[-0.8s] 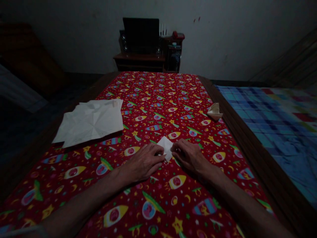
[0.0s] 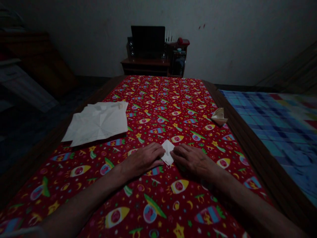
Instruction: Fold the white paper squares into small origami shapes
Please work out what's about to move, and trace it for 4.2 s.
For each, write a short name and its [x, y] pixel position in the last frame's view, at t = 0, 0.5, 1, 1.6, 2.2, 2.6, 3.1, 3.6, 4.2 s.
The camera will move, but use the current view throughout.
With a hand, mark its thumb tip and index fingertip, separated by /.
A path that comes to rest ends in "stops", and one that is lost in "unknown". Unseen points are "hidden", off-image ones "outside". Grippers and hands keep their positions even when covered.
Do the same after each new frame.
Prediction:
small white origami boat: [168, 151] [168, 146] [167, 146] [169, 145] [168, 144] [168, 147] [164, 146] [165, 141] [170, 143]
left hand: [163, 163]/[164, 156] [163, 151]/[163, 153] [161, 147]/[157, 151] [169, 164]/[174, 150] [168, 164]/[172, 150] [159, 163]/[164, 149] [155, 156]/[160, 149] [154, 150]/[158, 145] [166, 146]/[172, 144]
right hand: [178, 161]/[171, 158] [176, 152]/[174, 153] [175, 148]/[178, 152] [176, 147]/[179, 151] [177, 166]/[172, 149] [181, 167]/[177, 152] [170, 154]/[169, 151] [176, 151]/[167, 146] [172, 146]/[171, 145]

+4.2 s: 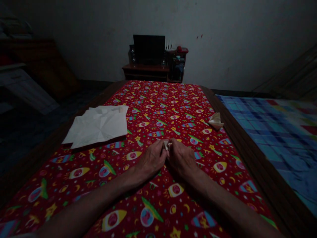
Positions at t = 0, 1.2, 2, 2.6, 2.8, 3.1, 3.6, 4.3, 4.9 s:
small white origami boat: [167, 146] [168, 149] [168, 149] [168, 150] [168, 149] [168, 154] stops
left hand: [164, 149]/[170, 147] [153, 163]/[171, 155] [153, 166]/[169, 159] [167, 149]/[170, 145] [167, 150]/[168, 146] [167, 148]/[169, 148] [171, 152]/[167, 158] [170, 148]/[170, 148] [168, 149]/[168, 150]
right hand: [170, 149]/[169, 148] [178, 163]/[168, 155] [181, 170]/[168, 160] [172, 152]/[168, 149] [171, 153]/[172, 141] [172, 149]/[171, 150] stops

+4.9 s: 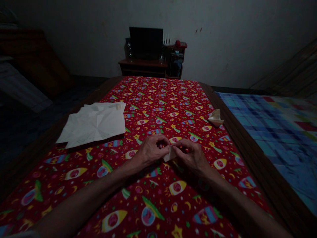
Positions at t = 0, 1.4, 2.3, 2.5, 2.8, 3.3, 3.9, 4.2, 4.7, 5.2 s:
small white origami boat: [170, 154] [171, 155] [171, 146] [171, 146] [172, 147] [172, 145] [169, 147] stops
left hand: [168, 147]/[169, 148] [167, 146]/[169, 143] [165, 145]/[166, 146] [167, 146]/[164, 148] [171, 148]/[169, 145] [169, 142]/[169, 143] [168, 142]/[168, 144] [167, 142]/[168, 146] [168, 141]/[167, 145] [166, 139]/[168, 140]
right hand: [174, 148]/[172, 150] [177, 146]/[179, 149] [181, 147]/[181, 148] [183, 146]/[182, 148] [182, 148]/[181, 149] [182, 147]/[180, 147] [175, 147]/[171, 143] [173, 145]/[170, 144] [171, 144]/[171, 146] [174, 143]/[170, 145]

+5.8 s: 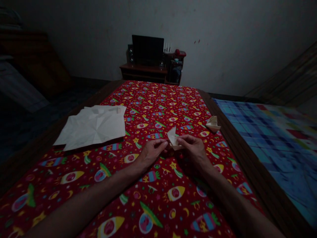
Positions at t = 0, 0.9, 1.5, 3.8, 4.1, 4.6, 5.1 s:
small white origami boat: [174, 139] [173, 142] [217, 118] hidden [214, 118] stops
left hand: [169, 142]/[171, 144] [169, 145]/[173, 139] [168, 147]/[171, 138] [174, 149]/[181, 148] [205, 132]/[210, 128] [210, 128]/[216, 130] [210, 129]/[217, 132]
right hand: [178, 139]/[178, 140] [175, 142]/[172, 143] [215, 119]/[214, 121] unknown

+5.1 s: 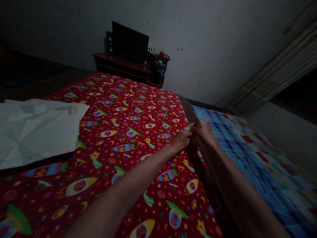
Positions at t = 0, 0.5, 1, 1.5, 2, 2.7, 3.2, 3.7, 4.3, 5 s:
small white origami boat: [190, 127] [189, 129] [189, 128] [188, 130] [188, 131] [188, 133] [189, 133] [187, 132] [187, 132] [189, 128]
left hand: [187, 139]/[193, 141] [183, 130]/[187, 129] [176, 126]/[181, 125] [167, 134]/[173, 133] [190, 126]/[189, 120] [190, 123]/[192, 123] [187, 130]/[189, 131] [184, 128]/[185, 131] [182, 132]/[184, 134] [164, 141]/[165, 143]
right hand: [195, 125]/[196, 126] [192, 128]/[195, 128] [189, 132]/[192, 132] [188, 131]/[191, 131] [189, 133]/[191, 133] [193, 133]/[191, 129] [194, 141]/[194, 143] [194, 141]/[190, 138] [192, 139]/[191, 142] [190, 136]/[190, 139]

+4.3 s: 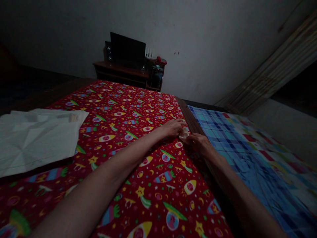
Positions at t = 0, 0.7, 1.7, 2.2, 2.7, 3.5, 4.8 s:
creased white paper sheet: hidden hidden [34, 145] [34, 145] [30, 152] outside [129, 201]
left hand: [179, 133]/[181, 135] [161, 143]/[162, 145] [66, 157]/[74, 140] [62, 166]/[68, 149] [68, 161]/[70, 147] [29, 150]/[42, 144] [99, 195]/[111, 195]
right hand: [190, 140]/[189, 144] [187, 137]/[188, 140] [143, 188]/[149, 194] [143, 190]/[149, 196] [143, 190]/[150, 196] [144, 189]/[148, 195] [172, 199]/[161, 193]

